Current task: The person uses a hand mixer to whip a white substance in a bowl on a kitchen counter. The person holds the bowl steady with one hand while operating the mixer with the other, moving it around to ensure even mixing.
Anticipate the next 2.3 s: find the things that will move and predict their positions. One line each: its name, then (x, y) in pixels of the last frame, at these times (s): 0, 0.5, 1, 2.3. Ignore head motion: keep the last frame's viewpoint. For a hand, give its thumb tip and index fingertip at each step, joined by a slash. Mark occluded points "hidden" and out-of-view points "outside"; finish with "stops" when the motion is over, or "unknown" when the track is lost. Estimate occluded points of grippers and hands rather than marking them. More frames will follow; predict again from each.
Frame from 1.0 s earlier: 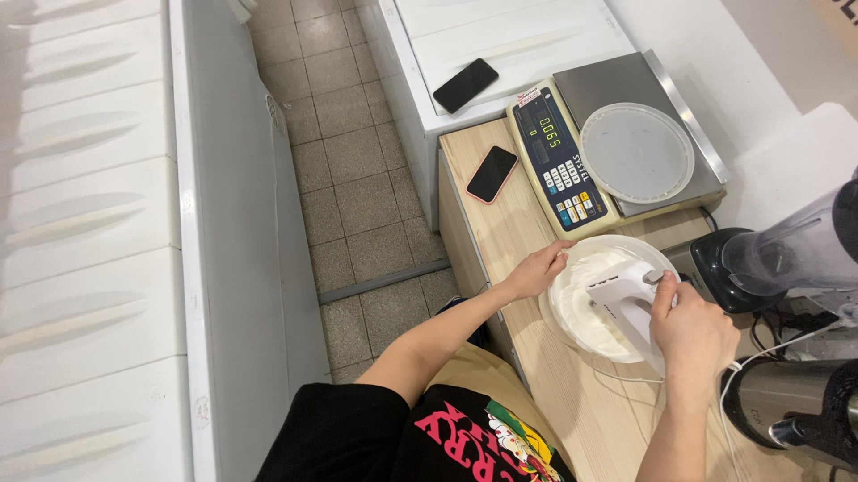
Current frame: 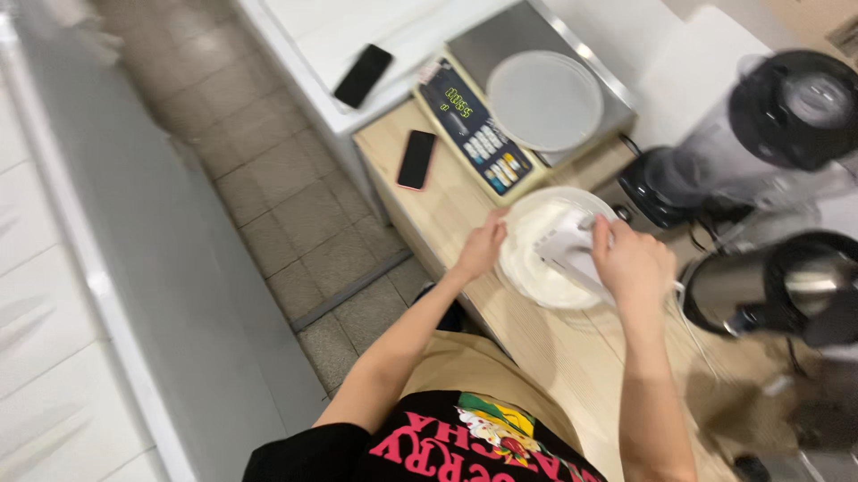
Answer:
white electric hand mixer: (579, 252) (577, 252) (574, 231) (571, 261)
right hand: (598, 221)/(608, 240) (570, 258)/(599, 233) (573, 229)/(598, 206) (564, 266)/(593, 244)

